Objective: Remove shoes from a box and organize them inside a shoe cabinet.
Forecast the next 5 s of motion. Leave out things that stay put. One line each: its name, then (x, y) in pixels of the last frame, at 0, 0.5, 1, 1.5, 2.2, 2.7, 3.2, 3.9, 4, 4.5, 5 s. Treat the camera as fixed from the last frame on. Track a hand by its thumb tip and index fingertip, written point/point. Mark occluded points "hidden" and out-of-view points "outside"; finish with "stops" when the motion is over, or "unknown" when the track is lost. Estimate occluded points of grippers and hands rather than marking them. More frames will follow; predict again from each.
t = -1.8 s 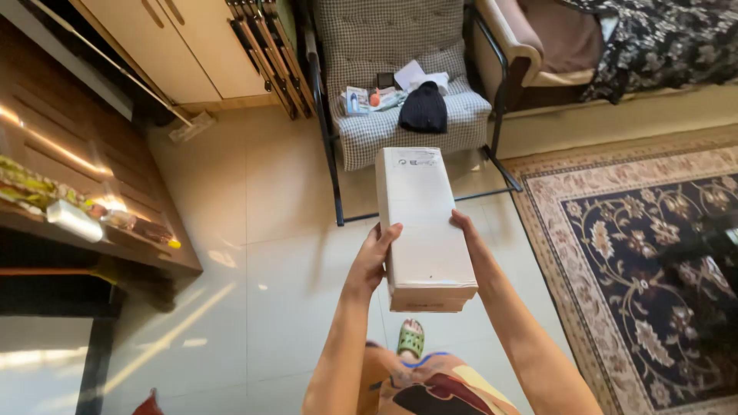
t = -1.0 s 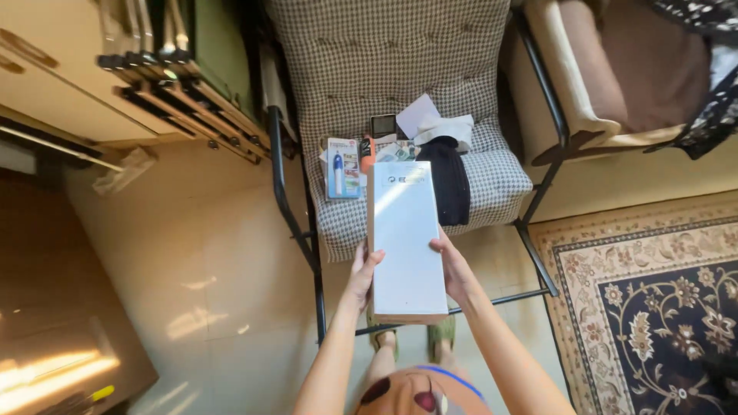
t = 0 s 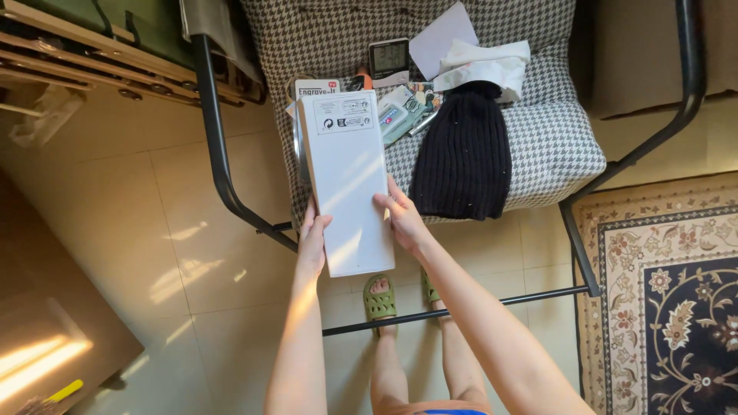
white shoebox lid: (348, 182) (366, 160) (455, 155) (467, 158) stops
white shoebox base: (343, 179) (342, 172) (342, 165) (346, 167) (359, 168) stops
cream pearl-toed shoe: hidden hidden (334, 168) (334, 168) (351, 179) (347, 178) (347, 206) (339, 201) (332, 198) (275, 230) (303, 285)
cream pearl-toed shoe: hidden hidden (358, 176) (358, 176) (358, 176) (358, 176) (358, 176) (361, 178) (361, 180) (379, 183) (364, 298)
left hand: (329, 217)/(318, 190) (354, 203)/(329, 171) (416, 209)/(390, 179) (356, 226)/(355, 212) (376, 237)/(371, 222) (371, 227)/(372, 221) (375, 252)/(353, 233) (352, 222)/(340, 208) (338, 226)/(336, 215) (364, 301)/(350, 303) (339, 335)/(373, 294)
right hand: (377, 195)/(380, 172) (393, 176)/(395, 151) (476, 178)/(465, 168) (406, 194)/(401, 166) (385, 209)/(364, 185) (401, 213)/(379, 182) (384, 203)/(372, 191) (391, 216)/(390, 186) (391, 214)/(383, 189) (387, 175)/(389, 165) (382, 164)/(376, 168)

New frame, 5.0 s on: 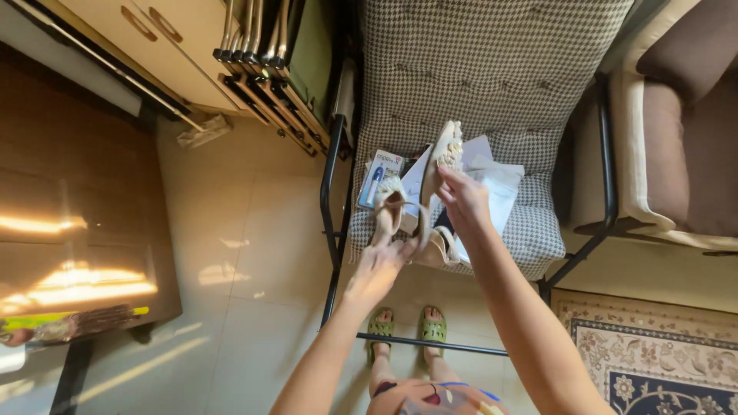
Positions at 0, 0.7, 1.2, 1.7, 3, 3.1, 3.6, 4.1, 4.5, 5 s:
cream pearl-toed shoe: (390, 210) (381, 199) (322, 299) outside outside outside outside outside outside outside
cream pearl-toed shoe: (442, 184) (430, 272) (379, 295) (132, 404) outside outside outside outside outside outside
left hand: (388, 255)/(417, 234) (423, 280)/(414, 241) (395, 326)/(372, 318) outside/(170, 405) outside outside outside outside outside outside
right hand: (445, 168)/(441, 170) (465, 203)/(481, 185) (389, 290)/(377, 261) (224, 326)/(203, 344) outside outside outside outside outside outside

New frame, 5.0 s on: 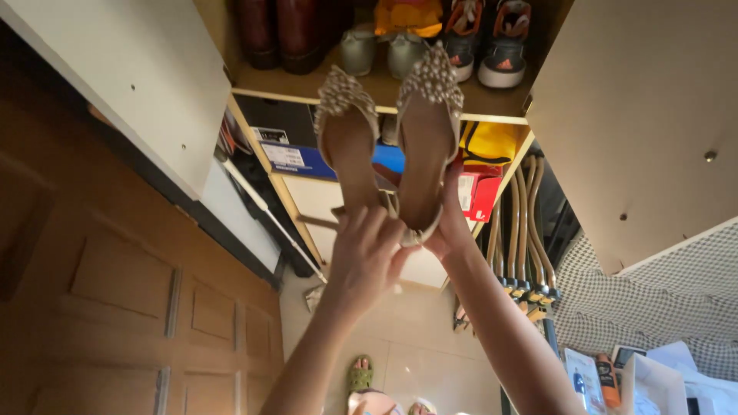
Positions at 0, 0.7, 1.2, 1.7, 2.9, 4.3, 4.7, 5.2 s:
cream pearl-toed shoe: (349, 144) outside outside outside (337, 15) (375, 80) (418, 101) (418, 97)
cream pearl-toed shoe: (427, 141) outside outside outside (361, 11) hidden (365, 19) (365, 19)
orange plastic packet: (407, 16) (421, 39) (457, 21) (487, 28) stops
left hand: (419, 250)/(398, 236) (336, 55)/(322, 27) (333, 49)/(322, 21) (360, 27)/(350, 7) (309, 28)/(296, 1) (380, 171)/(372, 171) (404, 183)/(395, 176) (375, 113)/(360, 88)
right hand: (461, 165)/(395, 153) (421, 48)/(416, 56) (472, 9)/(467, 31) (407, 69)/(420, 54) (368, 44)/(392, 7) (383, 140)/(386, 122) (414, 139)/(417, 130) (423, 127)/(423, 124)

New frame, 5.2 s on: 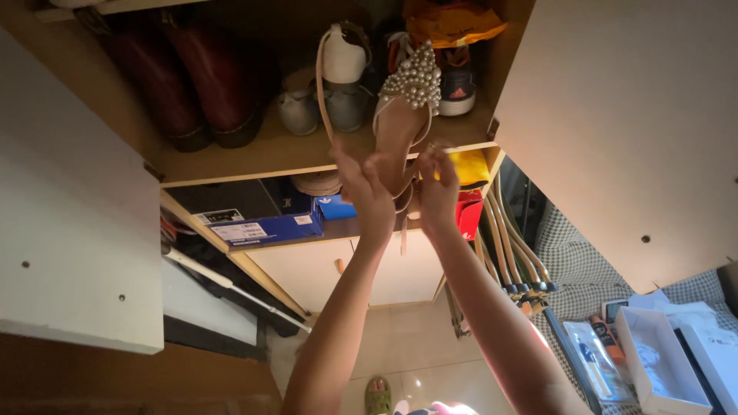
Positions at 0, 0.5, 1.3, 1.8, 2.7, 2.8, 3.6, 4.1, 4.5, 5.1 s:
cream pearl-toed shoe: (402, 124) (381, 115) (314, 127) outside outside outside outside stops
cream pearl-toed shoe: (345, 54) (345, 54) (372, 103) outside outside outside outside outside outside outside
left hand: (371, 162)/(343, 138) (418, 244)/(390, 212) (355, 214)/(329, 196) outside outside outside outside outside outside outside
right hand: (422, 158)/(420, 154) (403, 161)/(398, 154) (390, 152)/(410, 121) outside outside outside outside outside outside outside

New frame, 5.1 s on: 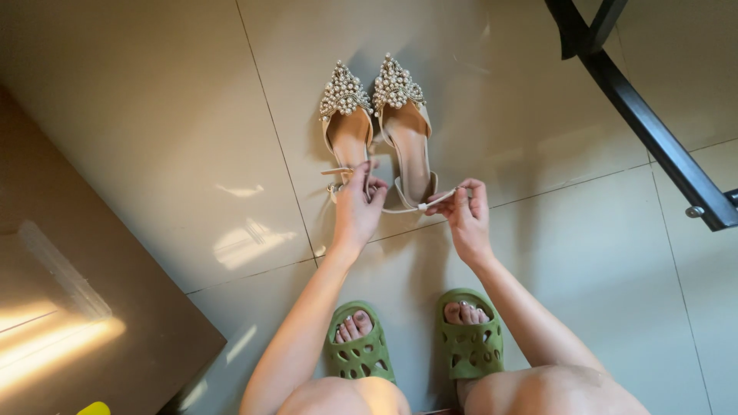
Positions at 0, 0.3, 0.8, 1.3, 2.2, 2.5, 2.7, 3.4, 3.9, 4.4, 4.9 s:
cream pearl-toed shoe: (347, 131) (347, 131) (347, 131) (347, 131) (347, 131) (345, 139) (340, 139) (339, 141) (340, 143) (338, 145) (335, 147)
cream pearl-toed shoe: (404, 130) (405, 134) (405, 136) (402, 136) (401, 135) (403, 114) (399, 118) stops
left hand: (381, 188)/(372, 160) (402, 176)/(402, 165) (414, 185)/(418, 175) (411, 183)/(412, 173) (323, 184)/(310, 183) (342, 192)/(330, 187) (339, 189)/(327, 178) (357, 190)/(350, 171) (355, 194)/(354, 177) (355, 197)/(354, 181) (354, 183)/(350, 164)
right hand: (464, 188)/(460, 186) (454, 178)/(449, 172) (432, 183)/(426, 173) (426, 191)/(419, 172) (420, 201)/(425, 186) (421, 190)/(405, 175) (373, 179)/(371, 170) (370, 168)/(366, 160) (370, 179)/(361, 165) (368, 183)/(358, 167) (367, 183)/(360, 172)

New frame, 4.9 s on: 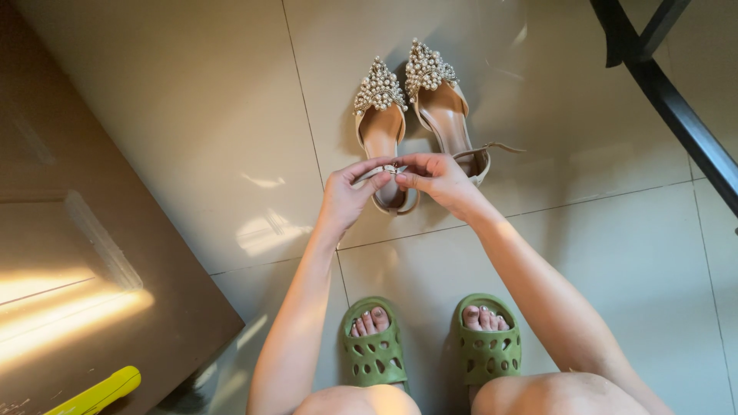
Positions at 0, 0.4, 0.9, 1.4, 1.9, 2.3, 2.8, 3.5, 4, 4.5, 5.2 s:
cream pearl-toed shoe: (382, 134) (381, 134) (380, 135) (384, 136) (381, 136) (377, 140) (374, 144) (324, 32) hidden hidden hidden
cream pearl-toed shoe: (441, 113) (441, 113) (441, 113) (441, 113) (441, 113) (436, 121) (431, 122) outside hidden hidden hidden
left hand: (386, 175)/(383, 156) (385, 173)/(389, 164) (384, 171)/(386, 162) (389, 181)/(377, 146) (377, 179)/(364, 155) (376, 190)/(366, 184) (388, 225)/(390, 212) (373, 190)/(375, 185) unknown
right hand: (400, 176)/(392, 165) (404, 166)/(396, 166) (407, 165)/(394, 161) (401, 175)/(393, 165) (401, 175)/(398, 166) (474, 160)/(475, 151) (445, 203)/(458, 191) (411, 173)/(436, 169) unknown

